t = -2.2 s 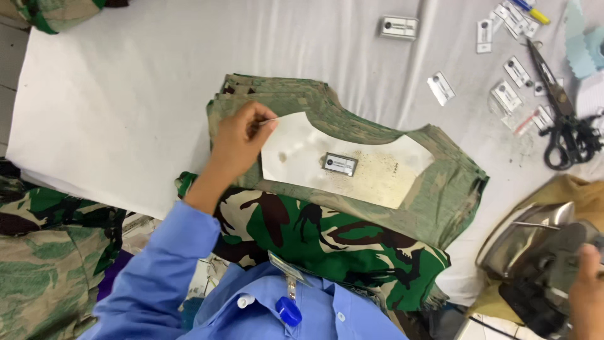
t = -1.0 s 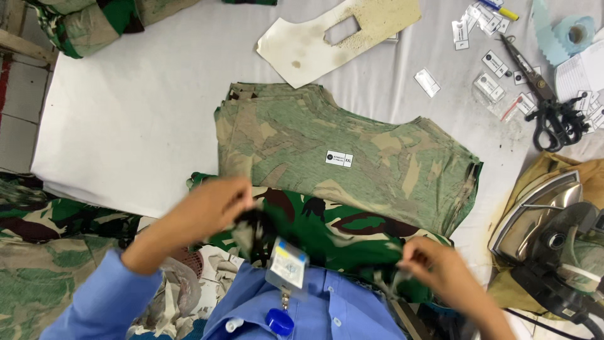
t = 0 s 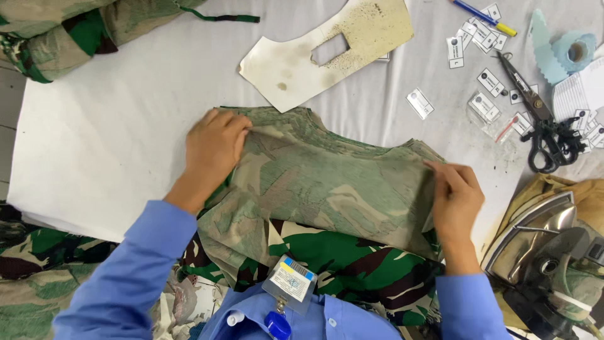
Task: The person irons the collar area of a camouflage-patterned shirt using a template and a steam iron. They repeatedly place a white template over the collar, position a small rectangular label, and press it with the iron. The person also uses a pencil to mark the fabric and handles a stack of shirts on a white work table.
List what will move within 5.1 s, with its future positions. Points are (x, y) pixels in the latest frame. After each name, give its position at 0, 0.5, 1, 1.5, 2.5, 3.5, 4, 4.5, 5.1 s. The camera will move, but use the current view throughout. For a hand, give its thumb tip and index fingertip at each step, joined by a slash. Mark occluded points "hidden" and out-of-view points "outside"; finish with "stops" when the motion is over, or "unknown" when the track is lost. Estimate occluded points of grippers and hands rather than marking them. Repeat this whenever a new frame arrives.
white collar template with window: (329, 51) (329, 51) (333, 52) (334, 197) (337, 181) (336, 181) (336, 182) (335, 180) (324, 174)
steam iron: (547, 260) (547, 260) (547, 260) (547, 260) (547, 260) (547, 260) (547, 260) (546, 250) (405, 204)
white XXL size label: (420, 103) (420, 103) (420, 103) (420, 103) (420, 103) (394, 168) (335, 181) (333, 180) (327, 180)
left hand: (246, 131)/(245, 130) (297, 199)/(300, 141) (264, 63)/(250, 62) (274, 162)/(274, 151) (317, 192)/(317, 157) (318, 192)/(315, 159) (309, 193)/(320, 170) (302, 195)/(320, 171) (300, 198)/(321, 172)
right hand: (439, 167)/(429, 162) (456, 190)/(472, 170) (390, 188)/(402, 161) (409, 204)/(410, 213) (416, 188)/(439, 177) (401, 181)/(401, 180) (398, 191)/(410, 174) (593, 248)/(578, 286) (383, 233)/(392, 198)

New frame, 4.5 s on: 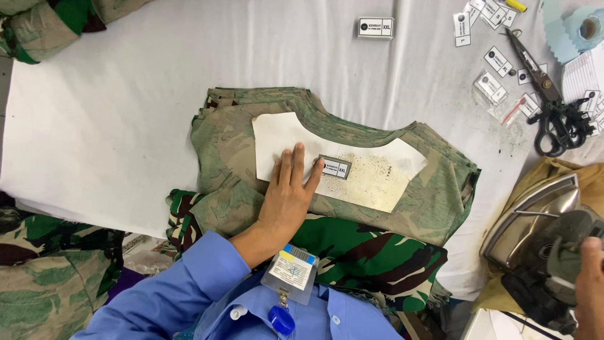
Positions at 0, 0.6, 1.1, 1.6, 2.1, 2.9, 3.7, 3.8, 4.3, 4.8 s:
white collar template with window: (336, 168) (324, 162) (326, 161) (330, 157) (312, 35) stops
steam iron: (547, 241) (405, 192) (399, 205) (553, 248) (562, 249) stops
camouflage shirt panel: (354, 255) (354, 255) (354, 255) (354, 255) (343, 251) (334, 172) stops
left hand: (301, 183)/(321, 159) (300, 187)/(322, 160) (287, 155)/(274, 119) (245, 114)/(246, 112) (250, 190)/(261, 193) (261, 120)/(260, 116) (295, 176)/(299, 135) (281, 169)/(284, 142) (274, 167)/(279, 156) (270, 166)/(273, 157)
right hand: (596, 239)/(579, 277) (385, 222)/(395, 186) (380, 226)/(388, 199) (569, 253)/(569, 249) (430, 244)/(431, 246) (447, 169)/(454, 158) (442, 192)/(438, 179) (434, 204)/(429, 197) (511, 136)/(503, 129) outside

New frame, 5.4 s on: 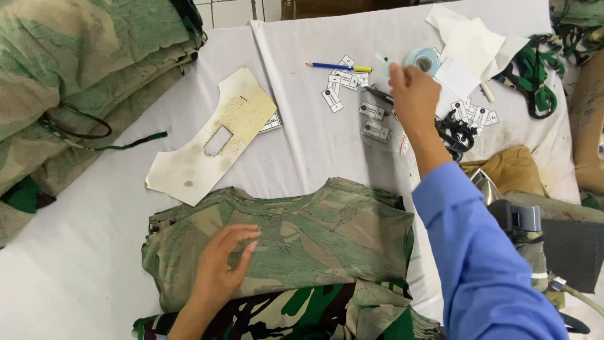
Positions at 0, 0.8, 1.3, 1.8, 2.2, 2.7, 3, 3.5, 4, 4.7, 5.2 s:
blue pencil with yellow cap: (339, 67) (339, 67) (339, 67) (339, 67) (339, 67) (339, 67) (323, 64) (353, 82) (358, 254) (334, 262) (333, 264)
light blue sticker strip: (385, 66) (433, 101) (429, 114) (417, 124) stops
tiny pale sticker: hidden hidden hidden (330, 246) (302, 246) stops
left hand: (252, 244)/(260, 237) (427, 119)/(424, 125) (424, 117)/(425, 124) (234, 228)/(235, 218) (230, 253)/(220, 233) (230, 253)/(220, 232) (228, 249)/(218, 229) (210, 216)/(183, 193) (299, 282)/(294, 256) (298, 277)/(292, 256) (297, 275)/(290, 258)
right hand: (394, 64)/(397, 89) (426, 130)/(434, 120) (436, 138)/(429, 138) (332, 248)/(332, 245) (304, 246)/(303, 233) (311, 253)/(299, 251) (333, 60)/(328, 55) (379, 81)/(349, 53) (332, 246)/(326, 237) (303, 251)/(309, 254) (305, 251)/(309, 255)

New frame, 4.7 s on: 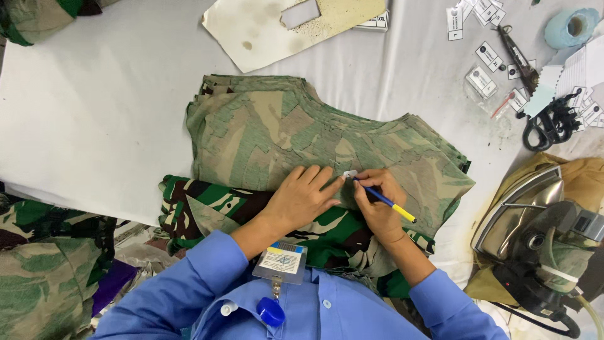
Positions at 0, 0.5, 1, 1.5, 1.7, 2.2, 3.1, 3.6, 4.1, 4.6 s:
white collar template with window: (299, 17) (299, 17) (299, 17) (299, 17) (299, 17) (299, 17) (299, 17) (299, 17) (299, 17) (308, 29)
blue pencil with yellow cap: (385, 200) (381, 202) (380, 205) (381, 205) (406, 198) (440, 80) stops
camouflage shirt panel: (321, 241) (321, 241) (321, 241) (321, 241) (321, 241) (321, 241) (339, 201) (340, 177) (330, 164) (330, 164)
left hand: (340, 201)/(341, 180) (341, 199)/(338, 180) (341, 198)/(339, 180) (339, 197)/(339, 179) (339, 197)/(340, 178) (292, 215)/(288, 204) (223, 165)/(220, 171) (300, 155)/(304, 128) (252, 75)/(226, 30) (214, 36)/(202, 33)
right hand: (355, 179)/(361, 184) (356, 180)/(361, 185) (356, 179)/(360, 186) (357, 180)/(363, 185) (382, 173)/(388, 180) (436, 127)/(445, 115) (487, 205)/(497, 199) (438, 164)/(441, 146) (415, 227)/(408, 232) (403, 184)/(385, 174)

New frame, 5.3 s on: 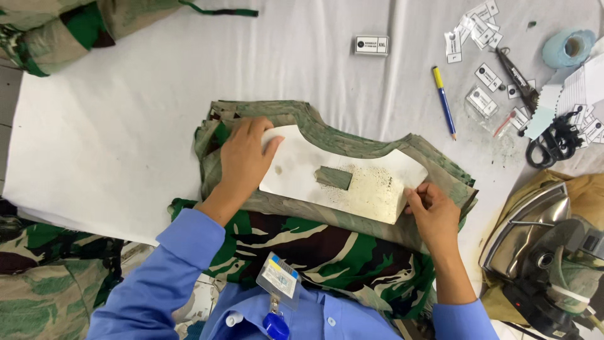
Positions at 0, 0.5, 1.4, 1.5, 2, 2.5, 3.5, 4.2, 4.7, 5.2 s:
white XXL size label: hidden hidden hidden hidden hidden (408, 162) hidden (336, 184) (337, 179) (339, 178)
left hand: (280, 139)/(268, 130) (321, 194)/(322, 154) (324, 193)/(321, 153) (324, 193)/(322, 153) (321, 194)/(318, 153) (323, 194)/(321, 155) (325, 194)/(321, 157) (321, 194)/(320, 158) (320, 200)/(329, 170) (317, 202)/(329, 168)
right hand: (404, 192)/(412, 197) (413, 133)/(417, 130) (381, 92)/(386, 81) (382, 94)/(387, 84) (384, 87)/(387, 87) (416, 170)/(428, 167) (373, 128)/(375, 123) (346, 182)/(350, 176) (347, 179)/(357, 170) (584, 242)/(596, 255)

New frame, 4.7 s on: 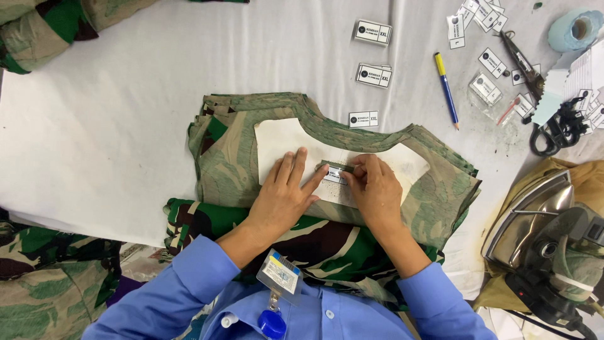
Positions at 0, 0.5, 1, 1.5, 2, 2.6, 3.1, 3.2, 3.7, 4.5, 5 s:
white collar template with window: (337, 168) (338, 173) (332, 171) (328, 166) (335, 181) (346, 68) (346, 68) (346, 68) (346, 68) (343, 50) (337, 174)
steam iron: (547, 240) (546, 243) (410, 202) (394, 200) (469, 223) (546, 247) stops
camouflage shirt panel: (321, 250) (321, 250) (321, 250) (321, 250) (321, 250) (313, 255) (335, 187) (331, 182) stops
left hand: (318, 197)/(326, 166) (314, 198)/(326, 163) (313, 200)/(323, 165) (294, 167)/(284, 135) (254, 135)/(254, 134) (238, 256)/(232, 257) (265, 178)/(260, 158) (253, 153)/(253, 149) (271, 127)/(283, 116) (264, 33)/(258, 27) (278, 136)/(276, 124)
right hand: (345, 174)/(355, 165) (583, 231)/(594, 244) (401, 232)/(406, 189) (372, 227)/(378, 196) unknown

